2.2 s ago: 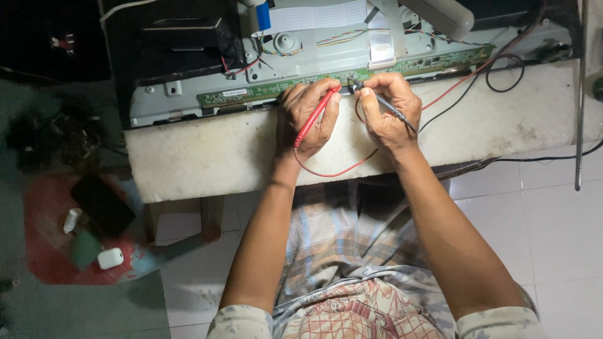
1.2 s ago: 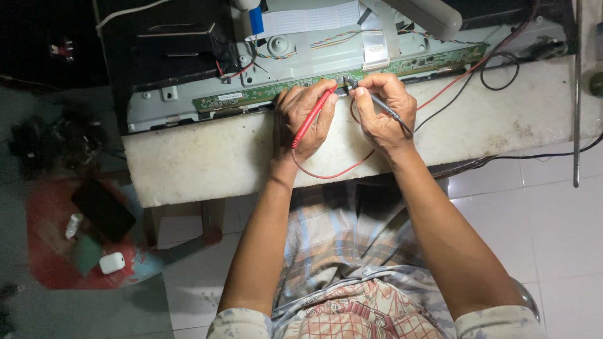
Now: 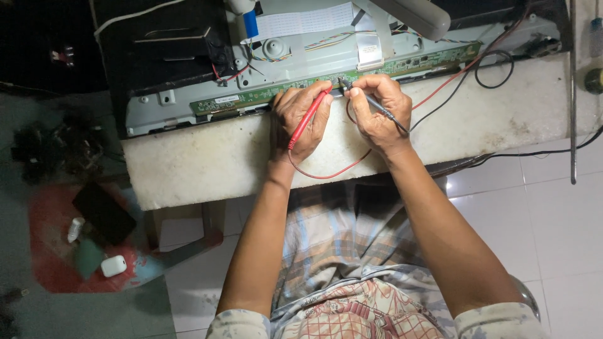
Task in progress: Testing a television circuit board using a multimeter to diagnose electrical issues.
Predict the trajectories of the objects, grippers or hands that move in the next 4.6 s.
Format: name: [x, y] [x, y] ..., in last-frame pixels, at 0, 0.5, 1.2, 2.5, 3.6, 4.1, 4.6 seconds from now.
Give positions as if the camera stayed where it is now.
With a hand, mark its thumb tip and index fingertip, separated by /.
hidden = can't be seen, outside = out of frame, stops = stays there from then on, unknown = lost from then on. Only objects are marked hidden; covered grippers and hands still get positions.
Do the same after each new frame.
red multimeter probe: [308, 117] [308, 117] [308, 117] [308, 118] [309, 118] [309, 120] [319, 124]
black multimeter probe: [374, 104] [374, 103] [374, 103] [372, 106] [395, 103] [393, 108] [388, 106]
left hand: [331, 97]/[331, 82] [331, 98]/[331, 83] [330, 97]/[331, 83] [329, 98]/[331, 84] [330, 97]/[330, 85] [330, 98]/[331, 85] [335, 105]/[332, 100]
right hand: [356, 88]/[355, 85] [356, 88]/[354, 86] [354, 89]/[353, 86] [353, 91]/[353, 87] [379, 87]/[379, 87] [374, 93]/[376, 88] [374, 90]/[376, 90]

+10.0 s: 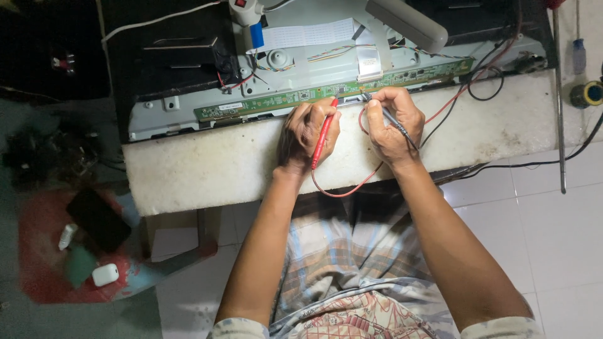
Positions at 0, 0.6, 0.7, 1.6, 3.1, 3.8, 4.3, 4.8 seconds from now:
red multimeter probe: [323, 134] [323, 134] [323, 134] [321, 135] [327, 140] [367, 152] [379, 136] [378, 128]
black multimeter probe: [387, 114] [387, 114] [387, 114] [448, 77] [414, 73] [415, 65] stops
left hand: [337, 114]/[332, 116] [337, 113]/[333, 116] [336, 114]/[332, 117] [333, 113]/[331, 112] [332, 114]/[329, 116] [336, 113]/[340, 107] [337, 111]/[337, 103] [328, 123]/[326, 113]
right hand: [373, 99]/[375, 100] [373, 101]/[374, 100] [373, 101]/[374, 100] [433, 72]/[437, 70] [407, 77]/[408, 73] [350, 148]/[351, 138] [360, 115]/[365, 113] [362, 109]/[358, 103]

